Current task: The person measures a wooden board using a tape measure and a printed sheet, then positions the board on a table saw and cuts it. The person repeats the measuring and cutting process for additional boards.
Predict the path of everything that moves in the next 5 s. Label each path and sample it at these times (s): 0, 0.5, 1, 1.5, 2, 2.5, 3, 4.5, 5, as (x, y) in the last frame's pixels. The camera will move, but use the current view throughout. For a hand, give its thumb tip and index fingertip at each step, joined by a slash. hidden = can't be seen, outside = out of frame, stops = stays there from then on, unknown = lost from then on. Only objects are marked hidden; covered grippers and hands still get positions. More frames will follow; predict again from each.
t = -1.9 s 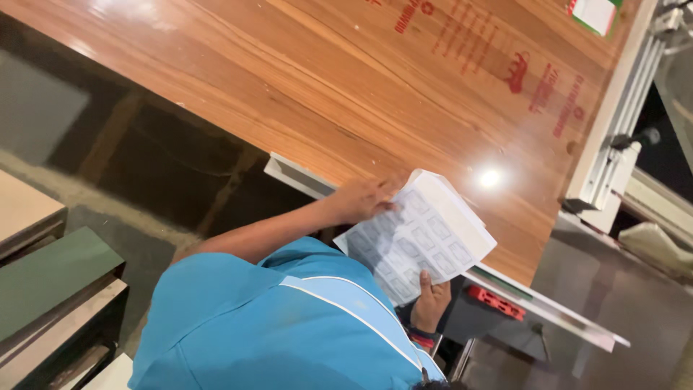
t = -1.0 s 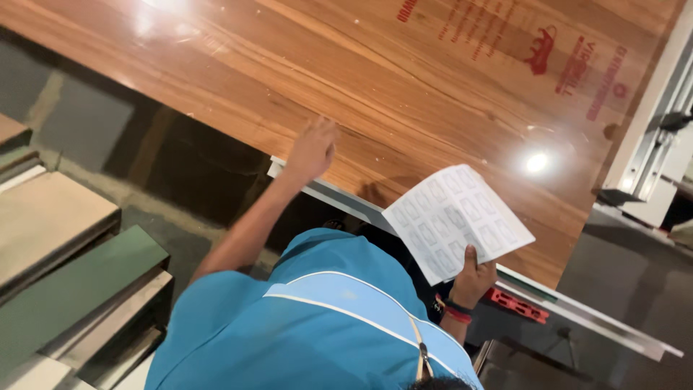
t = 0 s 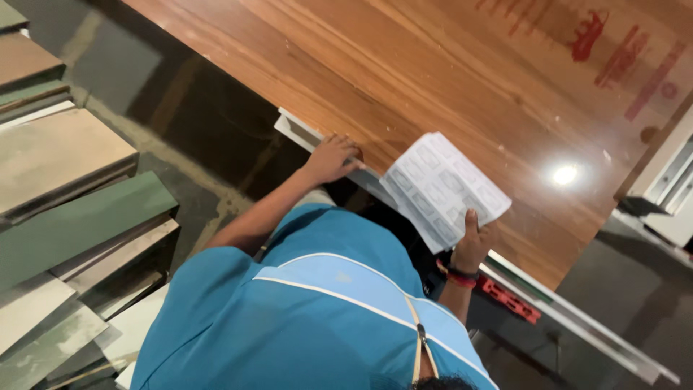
white printed label sheets: (445, 191) (401, 162) (365, 106) (348, 90) (353, 93) (367, 89) (372, 97) (365, 100) (389, 110)
left hand: (360, 165)/(359, 151) (365, 138)/(374, 125) (324, 93)/(336, 80) (305, 74)/(317, 66) (312, 74)/(324, 66) (325, 73)/(338, 62) (331, 86)/(342, 75) (335, 102)/(342, 83) (362, 117)/(370, 94)
right hand: (472, 210)/(476, 199) (429, 190)/(435, 178) (376, 159)/(383, 151) (358, 140)/(365, 135) (360, 144)/(368, 139) (369, 141)/(377, 135) (373, 160)/(382, 152) (609, 266)/(639, 291) (614, 285)/(644, 310)

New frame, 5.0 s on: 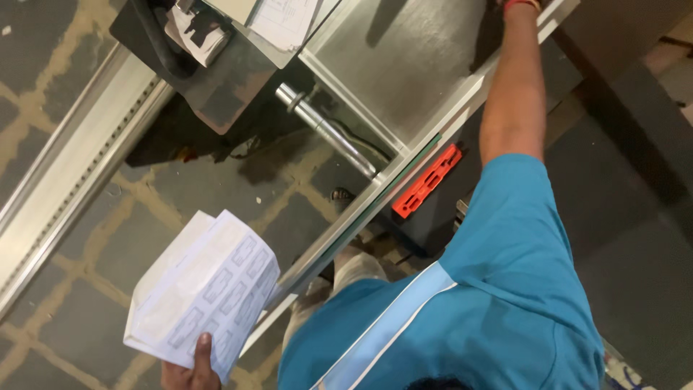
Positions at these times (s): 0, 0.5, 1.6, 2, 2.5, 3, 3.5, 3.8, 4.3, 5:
white printed label sheets: (204, 292) (208, 284) (160, 358) (160, 366) (190, 369) (196, 375) (194, 374) stops
long aluminium saw fence: (384, 190) (384, 190) (384, 190) (375, 183) (386, 159) (383, 167) (378, 174) (373, 179) (371, 184) (361, 198)
left hand: (204, 337)/(183, 318) (208, 328)/(185, 306) outside/(159, 383) outside outside/(170, 382) outside/(175, 387) stops
right hand: (448, 19)/outside (456, 41)/outside (331, 290)/(325, 268) (300, 286)/(285, 262) (322, 248)/(314, 229) stops

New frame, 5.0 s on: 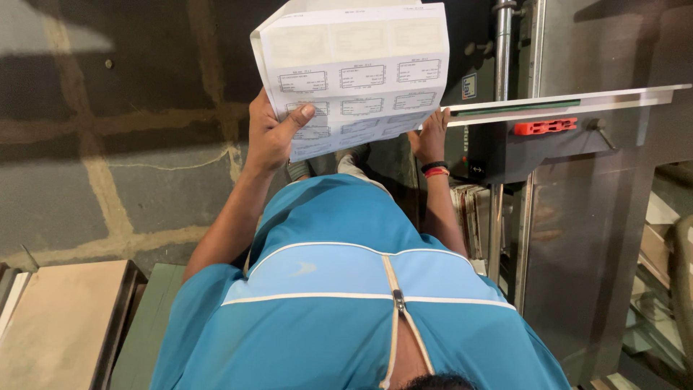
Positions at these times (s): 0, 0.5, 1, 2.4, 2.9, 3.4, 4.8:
white printed label sheets: (353, 78) (342, 83) (345, 89) (447, 97) (385, 73) (429, 155) (424, 218)
long aluminium saw fence: (463, 114) (459, 118) (459, 118) (473, 125) (492, 102) (503, 179) (494, 250)
left hand: (312, 109)/(308, 82) (304, 111)/(298, 87) (306, 117)/(301, 89) (442, 126)/(435, 115) (386, 115)/(359, 113) (430, 191)/(415, 175) (432, 278)/(430, 238)
right hand: (405, 125)/(412, 107) (450, 149)/(458, 138) (485, 177)/(457, 166) unknown

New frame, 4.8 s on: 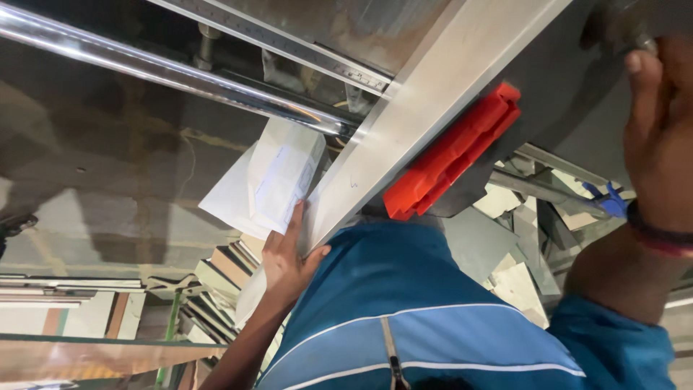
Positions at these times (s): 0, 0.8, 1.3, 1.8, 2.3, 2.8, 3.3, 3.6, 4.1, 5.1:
white printed label sheets: (271, 179) (282, 176) (284, 178) (281, 174) (283, 178) (283, 178) (288, 180) (287, 180) (289, 175) (295, 163)
long aluminium saw fence: (395, 135) (408, 142) (409, 133) (421, 141) (410, 133) (408, 130) (405, 125) (403, 125) (381, 130) (372, 136)
left hand: (333, 247)/(298, 199) (330, 234)/(306, 192) (335, 238)/(308, 196) (334, 235)/(311, 192) (336, 234)/(308, 197) (336, 233)/(307, 196) (337, 238)/(309, 202) (335, 238)/(308, 202) (319, 239)/(302, 195) (310, 205)/(312, 180)
right hand: (642, 80)/(650, 67) (642, 122)/(641, 122) (645, 103)/(644, 101) (644, 128)/(645, 142) (630, 111)/(632, 127) (631, 92)/(641, 116) (643, 75)/(633, 72) (638, 68)/(622, 72) (627, 156)/(637, 124) (530, 195)/(517, 160)

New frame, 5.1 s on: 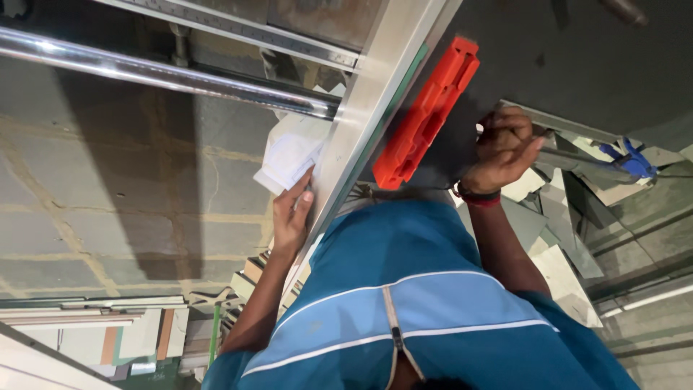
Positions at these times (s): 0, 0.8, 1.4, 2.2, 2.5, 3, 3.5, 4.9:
white printed label sheets: (290, 154) (291, 148) (283, 138) (353, 185) (354, 189) (354, 190) (277, 168) (250, 336)
long aluminium saw fence: (363, 119) (357, 119) (360, 115) (350, 106) (353, 106) (356, 107) (357, 79) (331, 303)
left hand: (308, 192)/(309, 169) (291, 169)/(297, 155) (290, 168)/(297, 153) (296, 192)/(306, 193) (295, 191)/(307, 193) (296, 193)/(307, 195) (282, 188)/(292, 181) (298, 329)/(293, 341)
right hand: (525, 154)/(509, 121) (488, 144)/(469, 133) (455, 157)/(439, 144) (410, 158)/(396, 154) (410, 152)/(396, 149) (411, 137)/(397, 136) (400, 125)/(385, 125) (434, 144)/(433, 146)

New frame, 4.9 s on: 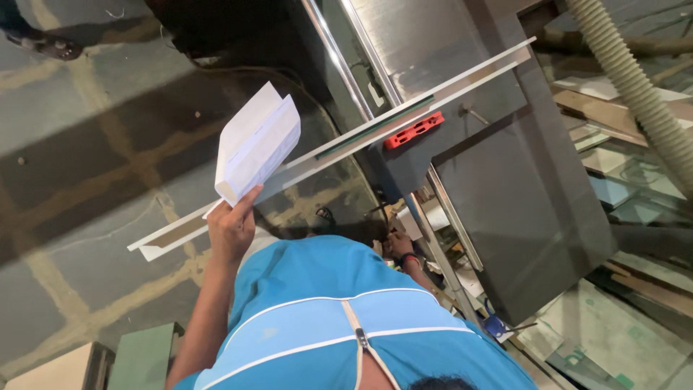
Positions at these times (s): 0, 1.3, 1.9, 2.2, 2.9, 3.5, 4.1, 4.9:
white printed label sheets: (258, 143) (224, 168) (222, 169) (220, 167) (212, 169) (208, 160) (214, 170) (223, 175)
long aluminium saw fence: (341, 149) (338, 153) (338, 149) (334, 151) (337, 149) (322, 152) (332, 155) (343, 155)
left hand: (247, 205)/(259, 185) (218, 195)/(227, 184) (215, 193)/(226, 182) (216, 192)/(225, 181) (215, 192)/(223, 180) (219, 188)/(221, 177) (218, 193)/(223, 181) (213, 202)/(225, 192)
right hand: (381, 224)/(379, 228) (343, 243)/(338, 245) (381, 226)/(379, 230) outside outside outside/(163, 388) (213, 375)/(189, 301) (349, 279)/(350, 287)

